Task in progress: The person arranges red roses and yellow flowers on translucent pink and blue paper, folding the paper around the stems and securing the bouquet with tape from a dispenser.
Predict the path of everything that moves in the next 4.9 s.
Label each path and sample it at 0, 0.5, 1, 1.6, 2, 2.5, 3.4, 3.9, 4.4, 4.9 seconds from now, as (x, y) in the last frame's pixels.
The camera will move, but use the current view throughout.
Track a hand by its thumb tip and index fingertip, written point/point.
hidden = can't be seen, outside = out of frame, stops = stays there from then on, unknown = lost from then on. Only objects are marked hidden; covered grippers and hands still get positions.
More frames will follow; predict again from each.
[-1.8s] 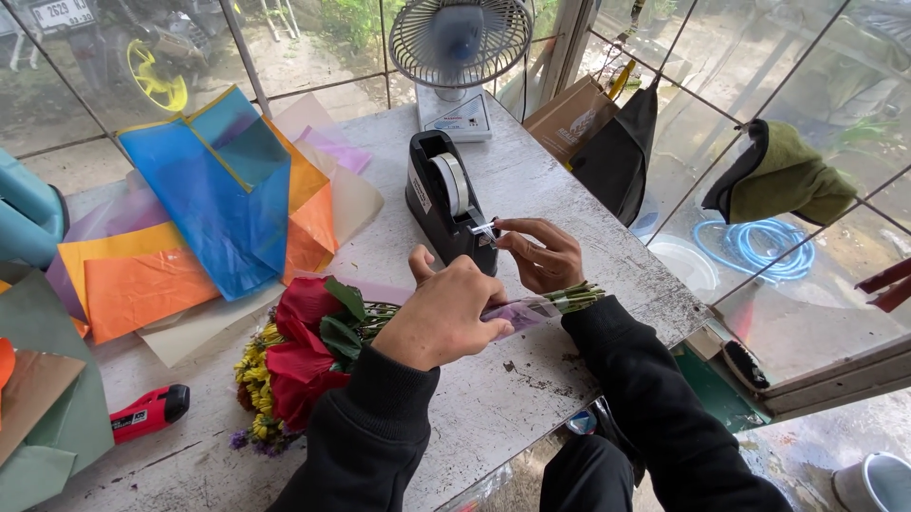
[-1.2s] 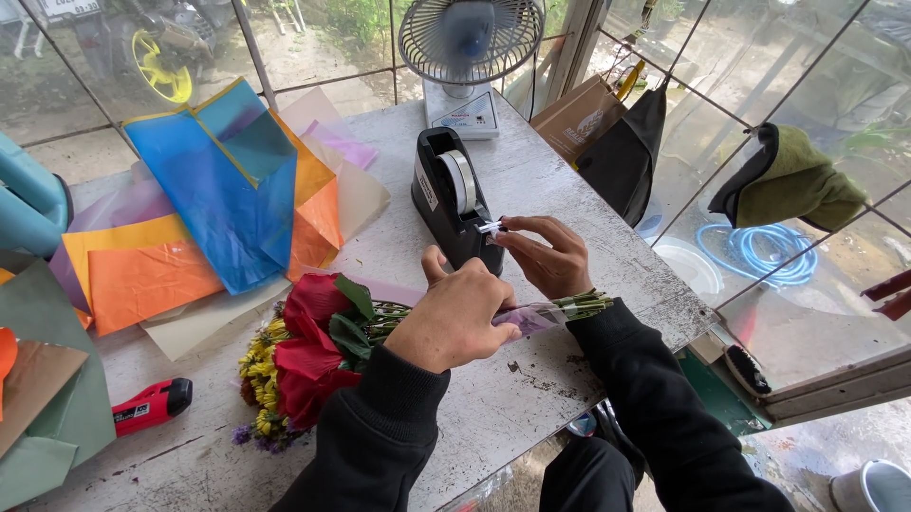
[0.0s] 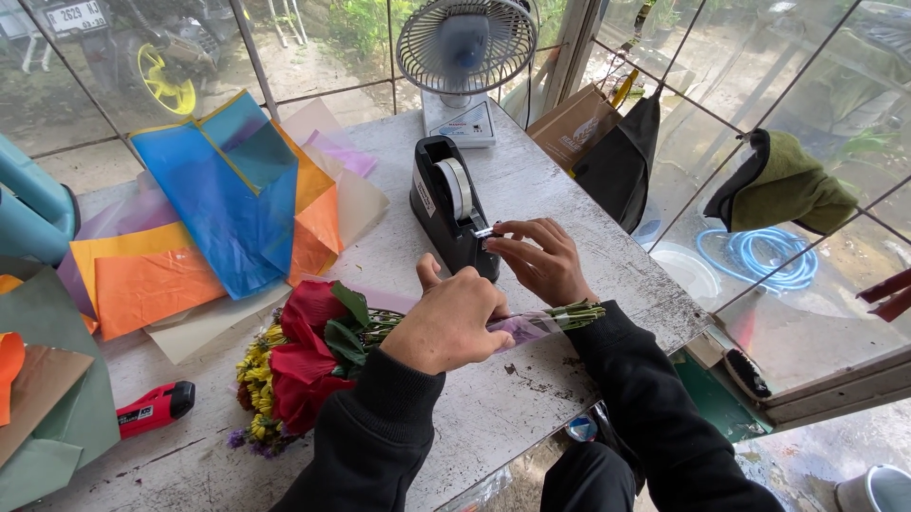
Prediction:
bouquet of red roses and yellow flowers in pink wrap: (369, 334) (357, 336) (344, 330) (365, 331) (370, 338) (371, 337) (370, 340) (370, 341) (376, 340) (370, 414)
strip of clear tape: (484, 233) (493, 248) (521, 330) (538, 324) (536, 312) (523, 321) (523, 319) (523, 315) (532, 324) hidden
left hand: (510, 337)/(499, 335) (500, 331)/(494, 320) (487, 314)/(482, 291) (503, 323)/(497, 303) (507, 328)/(500, 305) (507, 329)/(497, 308) (505, 328)/(496, 310) (507, 325)/(498, 306) (512, 337)/(503, 318) (496, 458)/(507, 448)
right hand: (494, 243)/(488, 244) (496, 264)/(493, 269) (525, 338)/(522, 337) (546, 332)/(540, 341) (561, 294)/(550, 307) (532, 344)/(528, 310) (537, 326)/(537, 323) (528, 305)/(534, 302) (537, 309)/(543, 312) (535, 452)/(514, 449)

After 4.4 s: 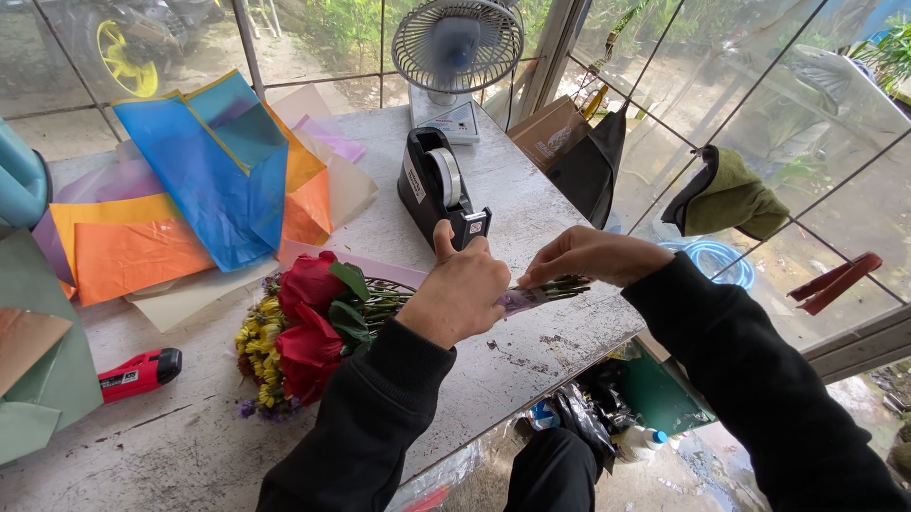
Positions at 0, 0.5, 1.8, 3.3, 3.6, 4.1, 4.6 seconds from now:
bouquet of red roses and yellow flowers in pink wrap: (372, 309) (370, 371) (346, 439) (342, 447) (333, 438) (315, 377) (320, 346)
left hand: (499, 308)/(491, 291) (487, 411)/(496, 404) outside outside outside (385, 498)/(372, 500) (396, 481)/(379, 482)
right hand: (523, 281)/(527, 286) (525, 399)/(503, 402) outside (417, 391)/(423, 354) (436, 330)/(444, 307) (418, 228)/(436, 215) (399, 223)/(408, 206)

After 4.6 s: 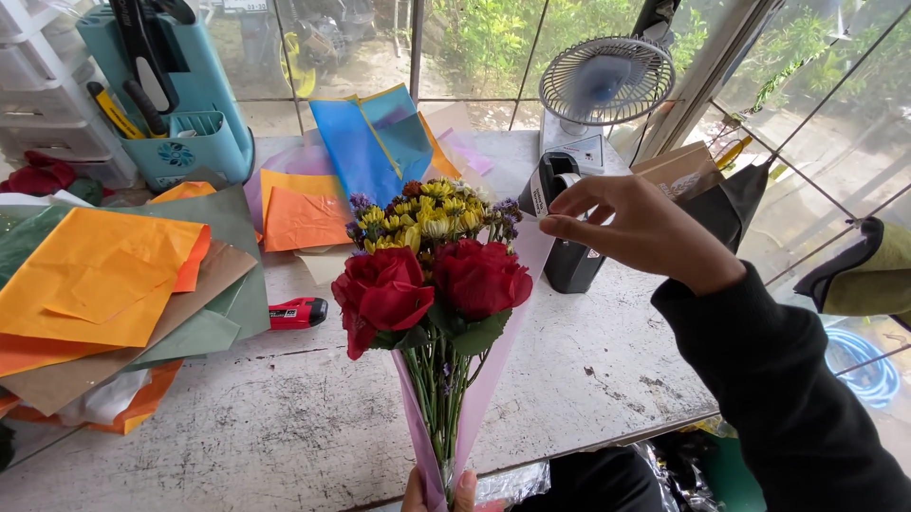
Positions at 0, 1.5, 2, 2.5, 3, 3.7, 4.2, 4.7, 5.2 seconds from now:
bouquet of red roses and yellow flowers in pink wrap: (441, 330) (455, 345) stops
left hand: (473, 475)/(455, 472) (486, 503)/(374, 445) (293, 248)/(269, 216) (348, 148)/(349, 138) (297, 134)/(290, 118) (405, 196)/(397, 156) (405, 188)/(398, 151) (609, 381)/(606, 382) unknown
right hand: (548, 235)/(552, 223) (572, 349)/(565, 347) (593, 343)/(583, 342) (543, 441)/(525, 465) unknown

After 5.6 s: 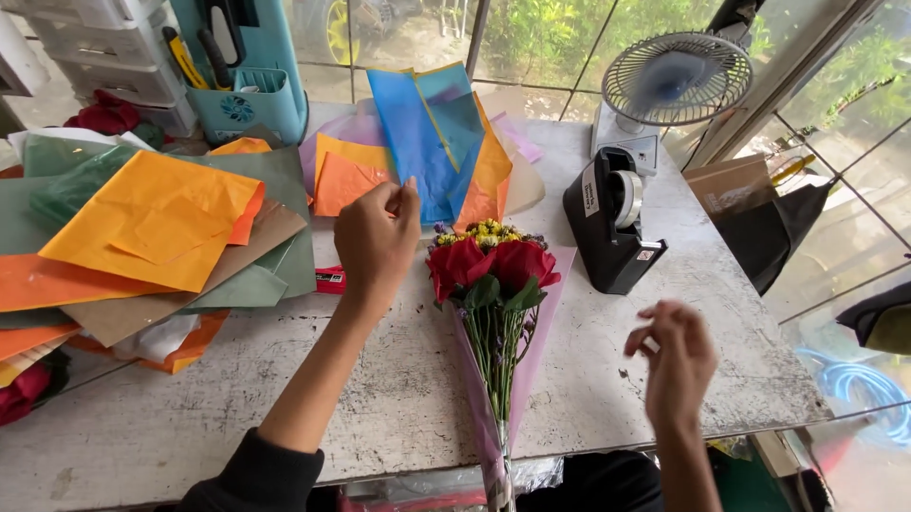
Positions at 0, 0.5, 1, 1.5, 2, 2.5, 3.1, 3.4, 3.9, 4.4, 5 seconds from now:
bouquet of red roses and yellow flowers in pink wrap: (495, 331) (495, 331) (495, 331) (495, 331) (495, 331) (512, 323) (525, 292) (476, 327) (511, 334) (505, 324) (494, 319)
translucent blue wrapping paper with gold edge: (430, 138) (430, 138) (448, 131) (449, 59) (380, 316) (358, 354) (430, 336) (428, 354) (477, 347) (470, 336) (467, 342)
left hand: (413, 184)/(399, 231) (423, 160)/(418, 191) (413, 156)/(387, 161) (374, 107)/(365, 95) (347, 392)/(308, 374) (362, 430)/(281, 401) (456, 419)/(385, 372) (448, 426)/(375, 379) (452, 410)/(406, 355) (456, 407)/(407, 349) (463, 408)/(403, 352)
right hand: (665, 313)/(657, 316) (646, 338)/(640, 332) (649, 335)/(641, 328) (654, 335)/(647, 328) (489, 457)/(534, 424) (525, 459)/(529, 424) (525, 502)/(546, 441) (483, 470)/(490, 428) (504, 474)/(525, 434) (502, 456)/(526, 414) (499, 461)/(524, 408)

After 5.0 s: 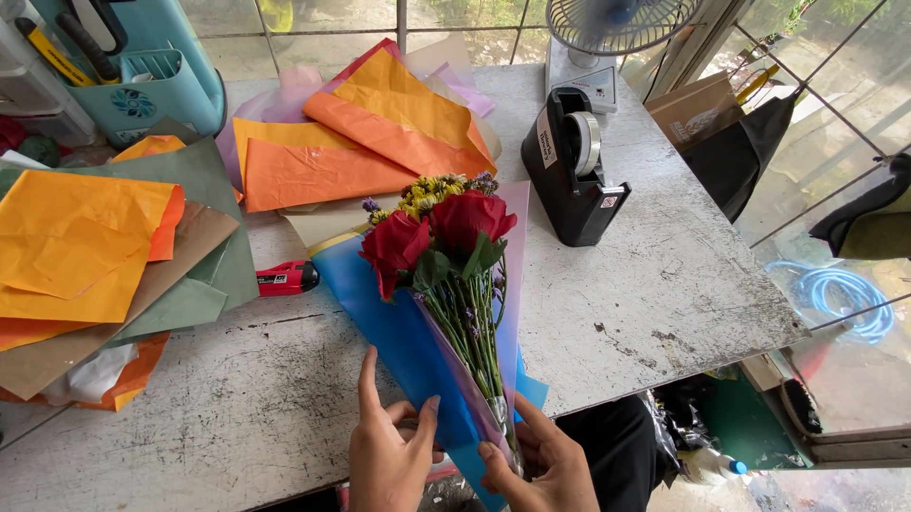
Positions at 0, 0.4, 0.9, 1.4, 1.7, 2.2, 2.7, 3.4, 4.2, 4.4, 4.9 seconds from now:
left hand: (434, 397)/(365, 348) (437, 398)/(366, 348) (442, 403)/(369, 350) (429, 402)/(358, 353) (427, 402)/(360, 354) (442, 426)/(373, 373) (453, 453)/(454, 461) (497, 453)/(494, 427) (497, 456)/(503, 441) stops
right hand: (477, 446)/(500, 385) (478, 443)/(507, 383) (492, 434)/(518, 377) (478, 436)/(505, 375) (482, 432)/(507, 378) (473, 442)/(497, 397) (492, 451)/(506, 461) (511, 426)/(539, 388) (510, 442)/(575, 389) (515, 439)/(573, 385) (508, 451)/(550, 364)

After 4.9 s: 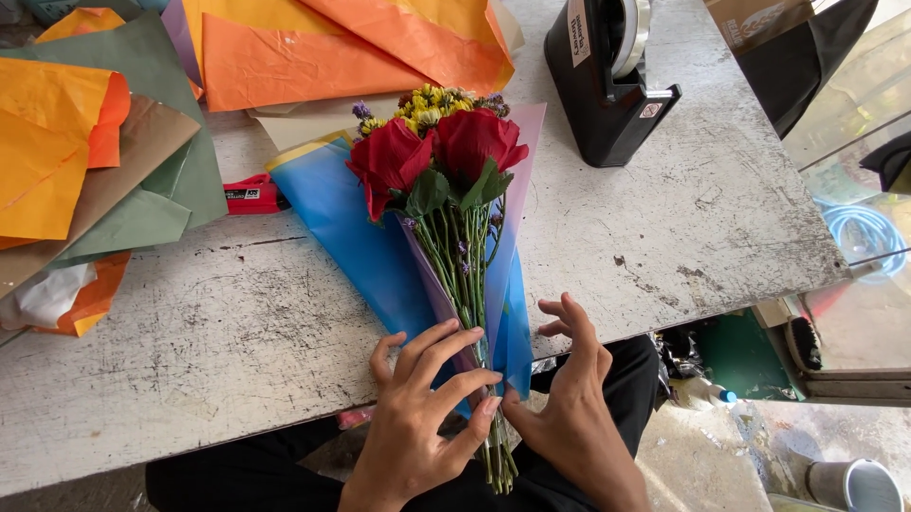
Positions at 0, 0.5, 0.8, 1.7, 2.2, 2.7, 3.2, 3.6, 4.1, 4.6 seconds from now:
left hand: (495, 399)/(498, 384) (494, 400)/(500, 384) (492, 401)/(498, 385) (493, 399)/(500, 381) (496, 400)/(502, 383) (478, 466)/(510, 412) (490, 438)/(510, 412) (490, 437)/(510, 410) (490, 437)/(512, 409) (514, 504)/(499, 405)
right hand: (506, 389)/(560, 301) (534, 351)/(570, 328) (548, 340)/(567, 323) (518, 380)/(500, 340) (523, 376)/(496, 344) (526, 369)/(499, 343) (524, 375)/(495, 351) (525, 370)/(496, 349) (551, 353)/(517, 347) (542, 354)/(530, 333)

